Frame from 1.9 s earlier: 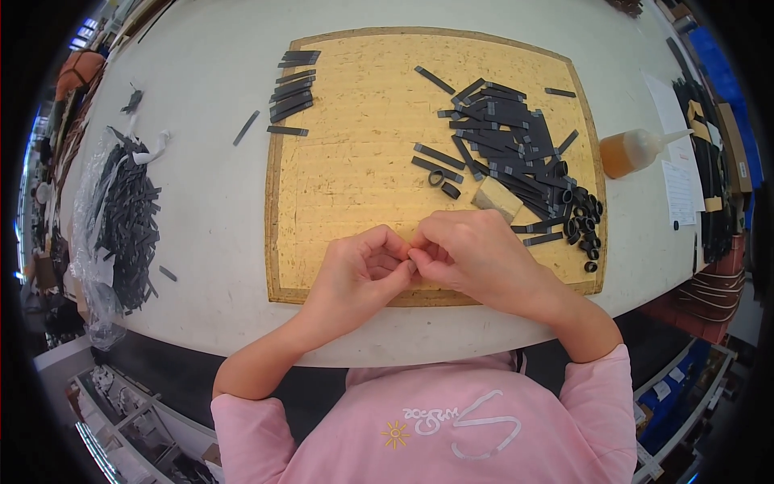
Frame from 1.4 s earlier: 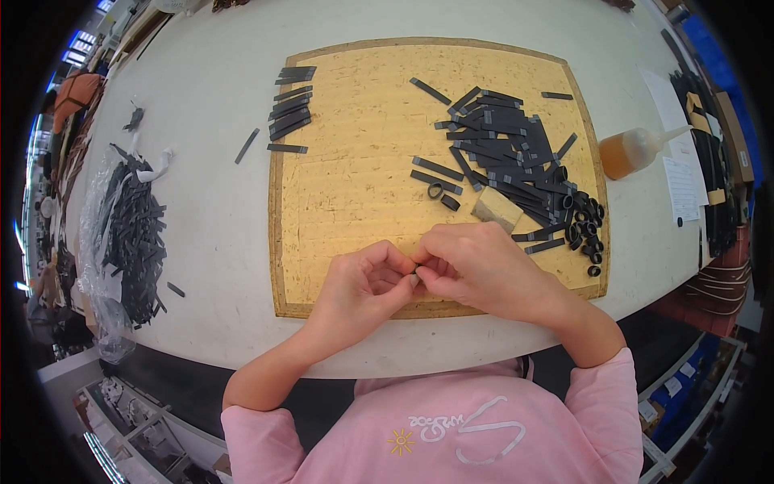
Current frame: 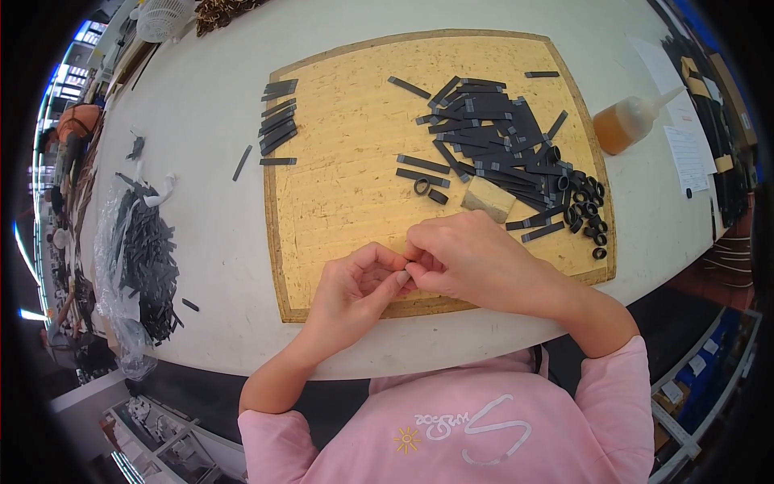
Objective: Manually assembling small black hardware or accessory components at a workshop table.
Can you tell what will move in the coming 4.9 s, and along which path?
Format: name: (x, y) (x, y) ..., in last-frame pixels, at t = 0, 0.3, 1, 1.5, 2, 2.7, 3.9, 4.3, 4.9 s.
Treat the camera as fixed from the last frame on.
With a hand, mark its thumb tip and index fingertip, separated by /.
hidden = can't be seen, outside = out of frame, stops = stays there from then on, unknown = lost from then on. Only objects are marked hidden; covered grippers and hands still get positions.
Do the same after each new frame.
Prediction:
left hand: (404, 274)/(408, 268) (404, 274)/(408, 268) (404, 273)/(408, 269) (403, 275)/(407, 271) (386, 271)/(391, 256) (402, 270)/(405, 262) (404, 270)/(409, 263) (405, 267)/(409, 263) (409, 273)/(407, 267)
right hand: (416, 273)/(420, 258) (416, 274)/(425, 260) (413, 270)/(420, 257) (411, 274)/(425, 264) (409, 270)/(403, 251) (414, 263)/(409, 253) (424, 262)/(411, 250) (415, 262)/(412, 249) (417, 265)/(420, 257)

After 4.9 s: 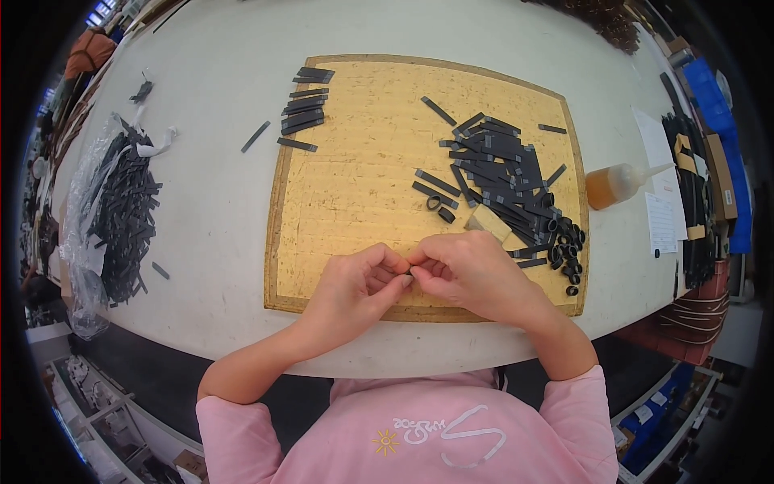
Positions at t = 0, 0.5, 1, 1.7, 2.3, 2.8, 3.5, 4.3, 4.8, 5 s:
small black strap loop: (409, 271) (408, 272) (403, 258) (406, 262) (401, 276) (555, 229) hidden hidden hidden hidden
short black strap strip: hidden hidden hidden hidden hidden hidden (387, 243) (395, 251) (413, 267) (411, 261)
left hand: (405, 279)/(403, 273) (405, 279)/(404, 272) (397, 268)/(394, 264) (404, 277)/(407, 245) (407, 287)/(396, 268) (355, 251)/(353, 229) (379, 245)/(384, 233) (393, 254)/(397, 240) (397, 285)/(408, 275) (402, 273)/(409, 259)
right hand: (416, 272)/(419, 265) (417, 266)/(420, 262) (414, 278)/(398, 249) (418, 251)/(419, 243) (409, 269)/(414, 255) (568, 233)/(563, 226) (397, 268)/(399, 261) (425, 249)/(421, 245) (422, 273)/(406, 256) (419, 269)/(409, 250)

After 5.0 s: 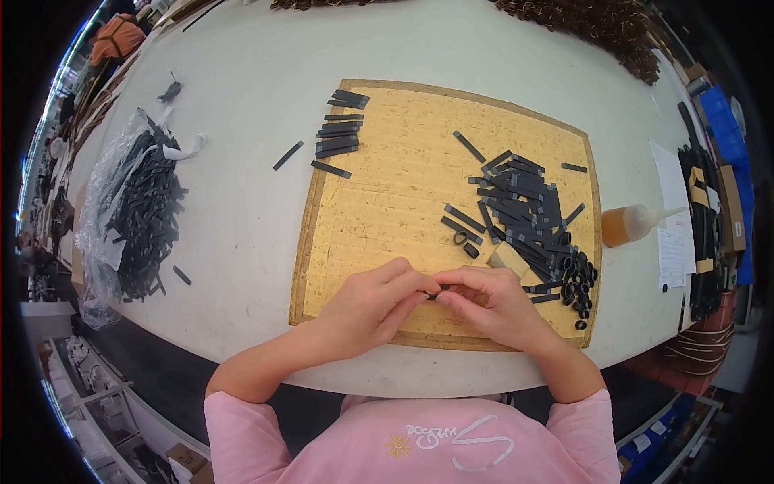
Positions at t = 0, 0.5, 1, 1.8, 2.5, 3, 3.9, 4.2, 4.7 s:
short black strap strip: (434, 293) (433, 280) (443, 280) (429, 282) (423, 279) stops
left hand: (425, 304)/(433, 291) (418, 289)/(419, 278) (424, 286)/(425, 282) (420, 288)/(412, 290) (420, 285)/(412, 286) stops
right hand: (441, 300)/(433, 282) (440, 288)/(438, 276) (456, 272)/(443, 270) (435, 289)/(435, 280) (429, 279)/(434, 283) (426, 279)/(433, 286) unknown

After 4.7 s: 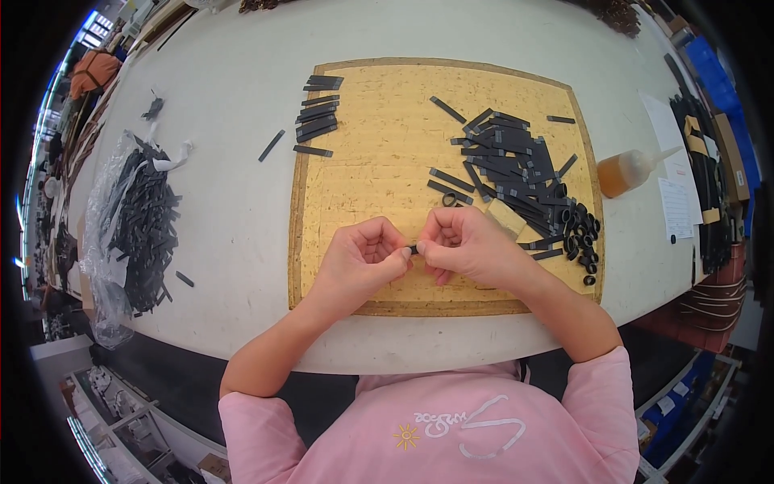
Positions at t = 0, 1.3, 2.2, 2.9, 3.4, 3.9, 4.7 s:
short black strap strip: (414, 249) (430, 259) (430, 261) (431, 260) (430, 265) stops
left hand: (409, 252)/(401, 254) (404, 271)/(418, 257) (403, 275)/(419, 260) (402, 272)/(420, 254) (405, 275)/(422, 261) (413, 275)/(422, 261) (426, 279)/(422, 269)
right hand: (418, 252)/(427, 255) (436, 265)/(435, 255) (438, 268)/(437, 257) (437, 270)/(438, 253) (434, 276)/(443, 266) (433, 277)/(445, 268) (433, 262)/(443, 276)

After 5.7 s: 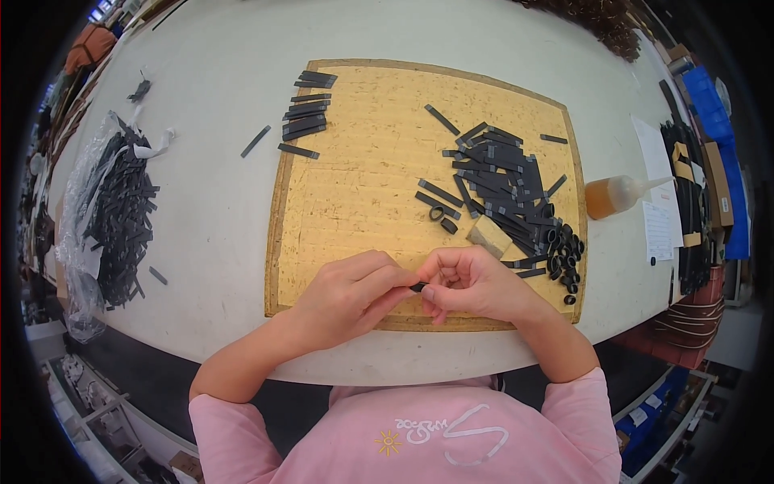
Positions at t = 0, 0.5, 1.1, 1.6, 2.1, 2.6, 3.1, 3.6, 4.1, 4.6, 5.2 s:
short black strap strip: (418, 287) (424, 288) (421, 282) (417, 270) (415, 276) (415, 267) (414, 265) (414, 263) (410, 245) (405, 245) (411, 249)
left hand: (403, 294)/(412, 280) (406, 295)/(408, 288) (404, 290)/(412, 283) (402, 277)/(409, 264) (398, 282)/(406, 270) (403, 277)/(403, 267) (394, 279)/(402, 270) (397, 272)/(409, 257) (399, 261)/(399, 248) (397, 256)/(399, 249) (407, 262)/(405, 254)
right hand: (422, 293)/(417, 293) (419, 294)/(425, 291) (419, 286)/(427, 286) (425, 274)/(419, 262) (423, 279)/(418, 268) (423, 271)/(416, 261) (418, 274)/(413, 259) (421, 269)/(421, 254) (416, 259)/(416, 250) (418, 261)/(416, 244) (423, 261)/(424, 256)

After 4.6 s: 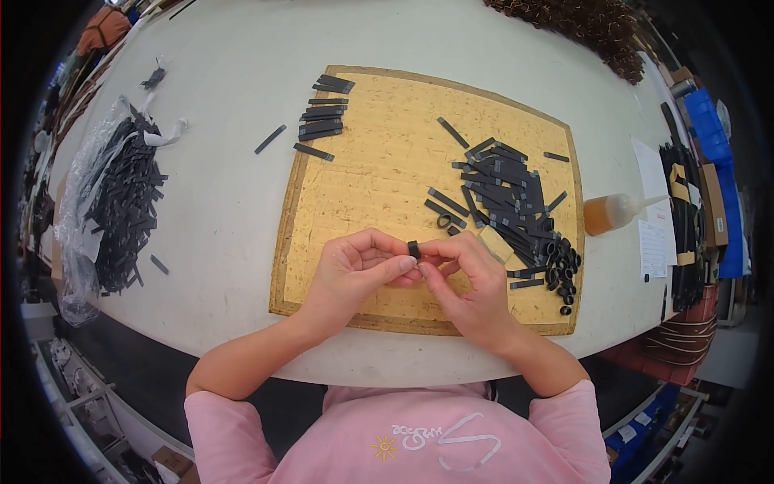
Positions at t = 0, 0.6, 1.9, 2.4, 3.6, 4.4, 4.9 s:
short black strap strip: (414, 249) (420, 253) (412, 263) (410, 260) (407, 265) stops
right hand: (425, 265)/(425, 249) (430, 265)/(432, 260) (428, 270)/(425, 259) (421, 263)/(424, 258) (414, 272)/(418, 264) (412, 269)/(419, 263) (412, 256)/(420, 254)

